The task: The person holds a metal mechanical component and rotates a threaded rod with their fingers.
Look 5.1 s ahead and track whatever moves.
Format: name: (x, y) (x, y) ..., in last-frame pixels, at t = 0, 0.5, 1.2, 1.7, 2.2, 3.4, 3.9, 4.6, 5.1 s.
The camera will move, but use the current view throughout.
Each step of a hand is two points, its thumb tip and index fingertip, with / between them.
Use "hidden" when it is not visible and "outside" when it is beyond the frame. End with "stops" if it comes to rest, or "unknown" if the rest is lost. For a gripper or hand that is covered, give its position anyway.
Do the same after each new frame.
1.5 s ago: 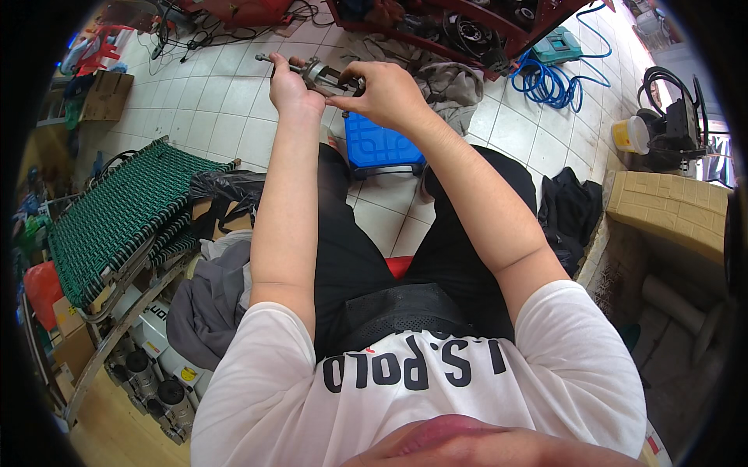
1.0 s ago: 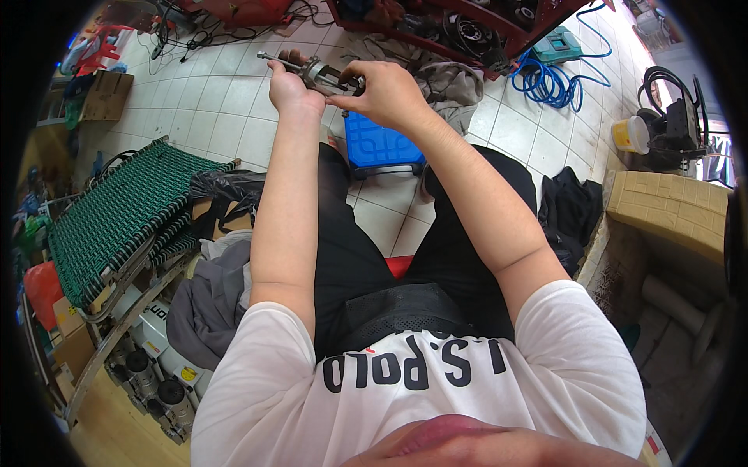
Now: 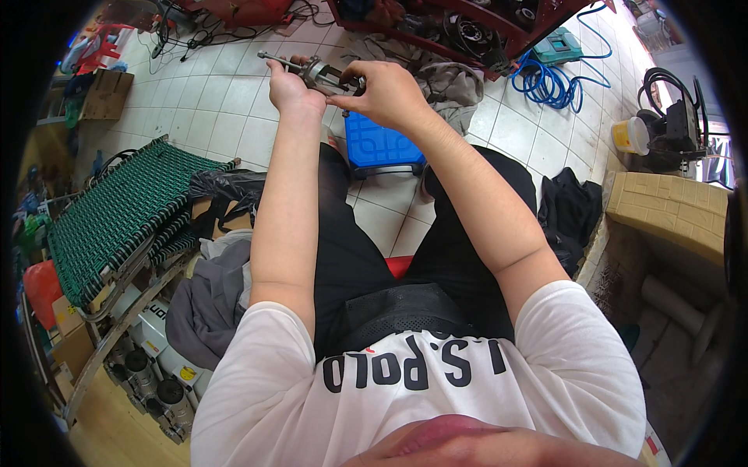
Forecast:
left hand: (265, 63)/(284, 59) (267, 63)/(286, 56) (265, 59)/(286, 51) (265, 62)/(284, 54) (268, 55)/(289, 56) (276, 53)/(292, 54) (275, 47)/(293, 51) (275, 52)/(295, 48) (276, 50)/(294, 56)

